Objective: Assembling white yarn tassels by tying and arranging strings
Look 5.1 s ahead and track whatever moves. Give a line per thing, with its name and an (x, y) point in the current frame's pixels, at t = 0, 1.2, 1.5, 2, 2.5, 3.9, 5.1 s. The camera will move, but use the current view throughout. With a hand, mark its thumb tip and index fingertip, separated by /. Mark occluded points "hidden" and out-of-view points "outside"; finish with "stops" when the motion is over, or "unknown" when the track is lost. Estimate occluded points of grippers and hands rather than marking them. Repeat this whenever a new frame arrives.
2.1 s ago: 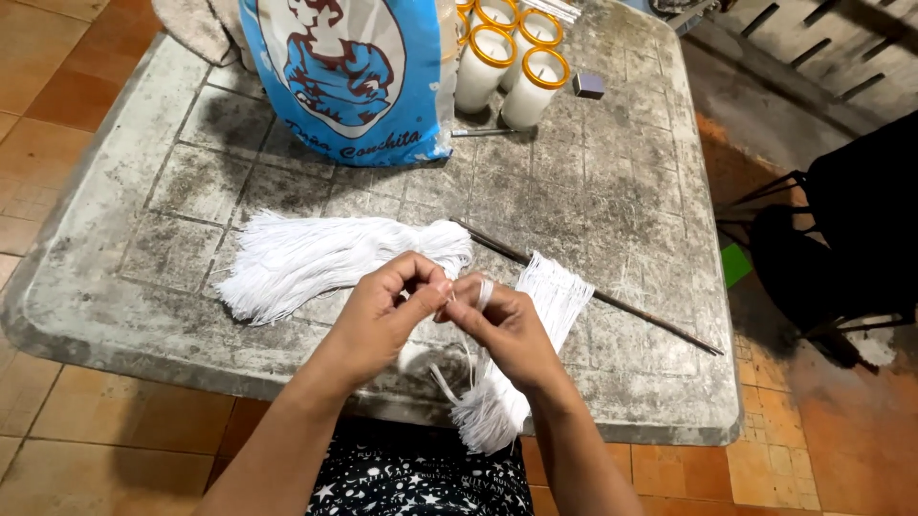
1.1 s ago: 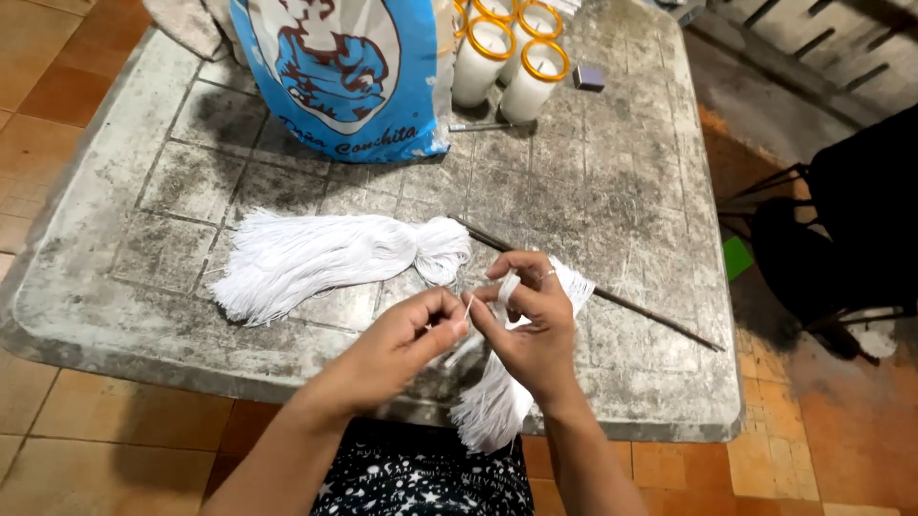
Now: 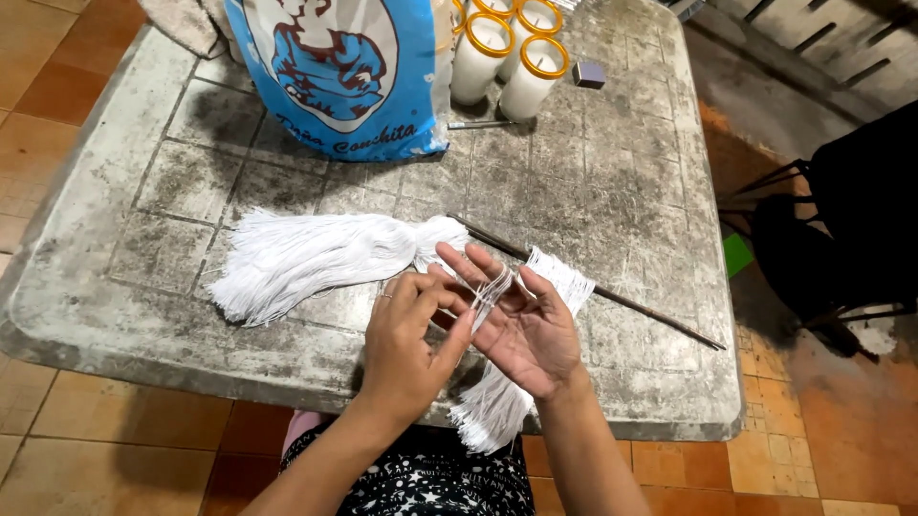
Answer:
small bunch of looped white strings: (488, 298) (532, 280) (467, 248) (471, 258) (486, 253) (478, 253) (530, 274)
left hand: (469, 315)/(458, 317) (411, 306)/(403, 311) (411, 259)/(417, 251) (413, 260)/(423, 254) (429, 261)/(436, 254) (428, 266)/(426, 259) (489, 313)/(510, 283)
right hand: (524, 268)/(470, 247) (553, 260)/(541, 270) (439, 267)/(442, 257) (440, 277)/(446, 271) (464, 265)/(468, 262) (458, 255)/(458, 262) (487, 303)/(505, 288)

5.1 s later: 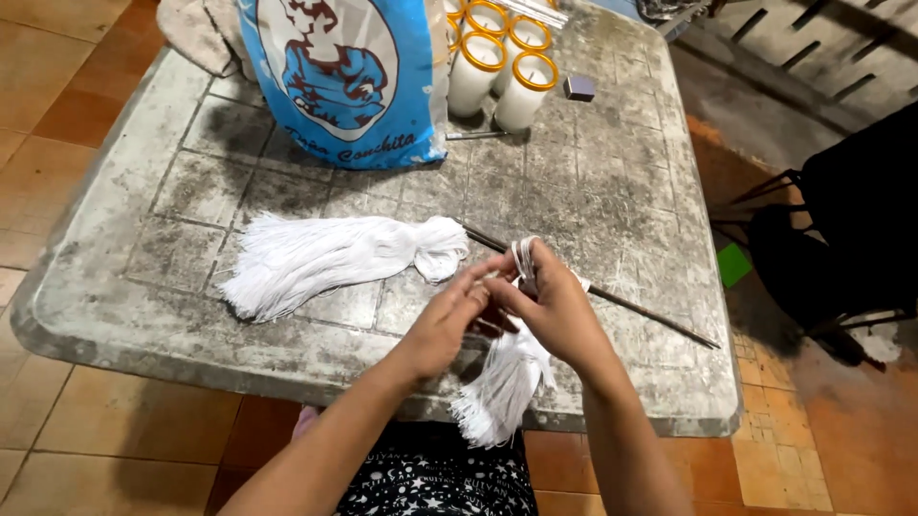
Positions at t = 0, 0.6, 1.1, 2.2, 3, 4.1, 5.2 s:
small bunch of looped white strings: (524, 261) (537, 278) (551, 256) (469, 301) (462, 288) (601, 263) (586, 289)
single white string: hidden (459, 286) (443, 294) (400, 316) (425, 298) (480, 268) (482, 288)
left hand: (486, 297)/(505, 271) (388, 316)/(409, 291) (377, 329)/(380, 311) (353, 310)/(348, 308) (422, 294)/(412, 288) (366, 296)/(370, 299) (410, 283)/(412, 287)
right hand: (484, 290)/(501, 275) (534, 249)/(539, 251) (530, 247)/(530, 244) (453, 314)/(463, 316) (421, 311)/(421, 296) (572, 250)/(576, 253) (616, 268)/(605, 294)

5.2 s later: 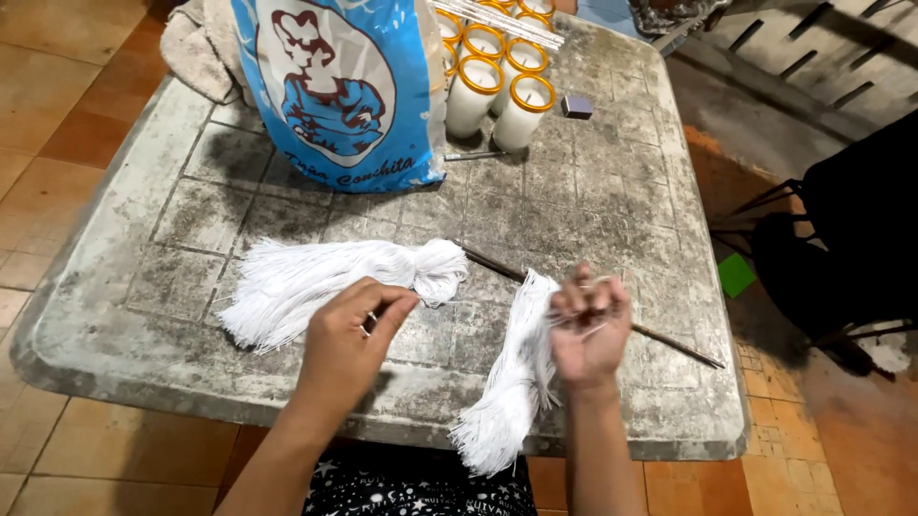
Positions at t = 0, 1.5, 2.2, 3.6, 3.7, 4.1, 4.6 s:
small bunch of looped white strings: (585, 304) (521, 304) (533, 299) (512, 321) (513, 323) (510, 314) (490, 385)
single white string: (480, 304) (428, 328) (500, 303) (468, 317) (466, 317) (465, 312) (455, 327)
left hand: (409, 300)/(411, 303) (457, 329)/(461, 327) (512, 403)/(507, 409) (458, 314)/(457, 315) (456, 313)/(457, 315) (459, 316)/(457, 320) (446, 311)/(444, 320)
right hand: (615, 282)/(604, 308) (468, 319)/(465, 320) (496, 297)/(497, 297) (479, 323)/(486, 329) (478, 323)/(482, 329) (472, 325)/(464, 317) (483, 309)/(453, 327)

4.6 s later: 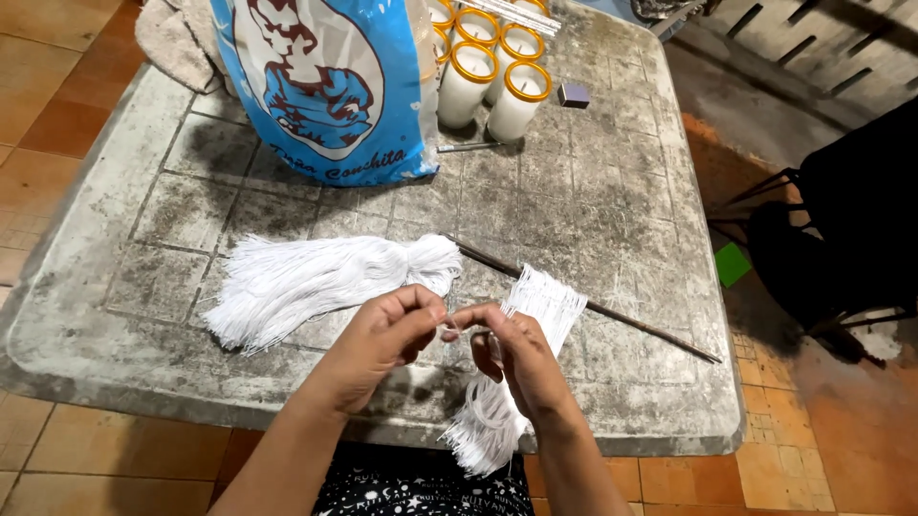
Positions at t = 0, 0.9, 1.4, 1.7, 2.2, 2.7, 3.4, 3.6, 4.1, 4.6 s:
small bunch of looped white strings: (488, 387) (481, 341) (491, 327) (488, 335) (446, 319) (493, 273) (469, 280) (467, 282) (523, 305) (477, 311)
single white string: (452, 328) (460, 298) hidden hidden hidden hidden hidden hidden hidden hidden
left hand: (442, 311)/(441, 321) (442, 306)/(447, 276) (467, 330)/(463, 333) (470, 351)/(471, 352) (448, 373)/(447, 327) (405, 284)/(412, 277) (433, 298)/(436, 243) (451, 297)/(467, 307) (456, 340)/(441, 357) (435, 299)/(445, 283)
right hand: (481, 309)/(450, 327) (512, 292)/(467, 280) (517, 286)/(471, 261) (524, 282)/(476, 254) (431, 303)/(408, 275) (466, 287)/(461, 274) (444, 278)/(415, 269) (446, 275)/(427, 250) (599, 256)/(571, 236) (519, 270)/(497, 288)

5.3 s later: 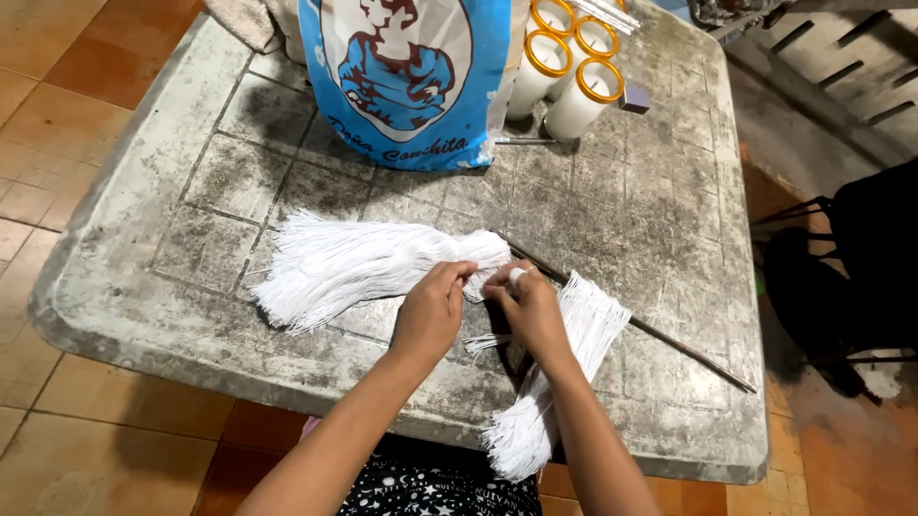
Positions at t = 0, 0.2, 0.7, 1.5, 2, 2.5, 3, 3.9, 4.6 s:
small bunch of looped white strings: (515, 280) (527, 278) (535, 288) (597, 310) (641, 309) (486, 327) (472, 321) (656, 316) (548, 316)
single white string: hidden hidden hidden hidden (520, 341) (438, 344) (426, 345) (535, 311) (511, 321)
left hand: (456, 282)/(476, 271) (456, 283)/(475, 270) (458, 286)/(477, 272) (535, 336)/(563, 309) (429, 354)/(442, 332) (419, 341)/(413, 332) (412, 349)/(404, 345) (457, 315)/(453, 315) (520, 332)/(504, 309)
right hand: (484, 292)/(486, 288) (490, 294)/(495, 289) (490, 308)/(498, 302) (546, 343)/(551, 327) (614, 309)/(611, 300) (453, 364)/(458, 342) (438, 363)/(444, 335) (622, 307)/(637, 299) (519, 329)/(523, 316)

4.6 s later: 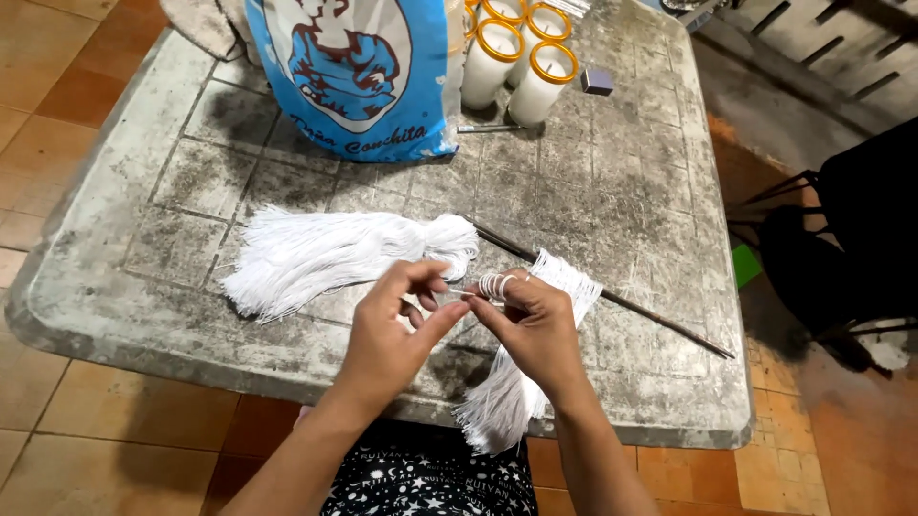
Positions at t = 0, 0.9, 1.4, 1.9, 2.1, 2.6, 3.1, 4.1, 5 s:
small bunch of looped white strings: (495, 287) (519, 299) (516, 292) (512, 294) (505, 292) (503, 306) (506, 307) (509, 300) (490, 298)
single white string: (456, 292) (438, 331) (494, 301) (494, 299) (489, 302) (476, 316) (474, 310) (462, 336) (460, 347)
left hand: (460, 300)/(446, 281) (479, 314)/(490, 293) (487, 313)/(483, 305) (491, 314)/(487, 298) (483, 312)/(481, 306) (467, 298)/(465, 306) (459, 290)/(454, 303) (479, 286)/(474, 297) (473, 302)/(468, 307)
right hand: (468, 301)/(471, 289) (495, 317)/(492, 302) (491, 306)/(490, 299) (498, 307)/(483, 297) (498, 299)/(490, 310) (489, 312)/(499, 333) (498, 313)/(486, 322) (480, 310)/(484, 311) (491, 304)/(490, 310)

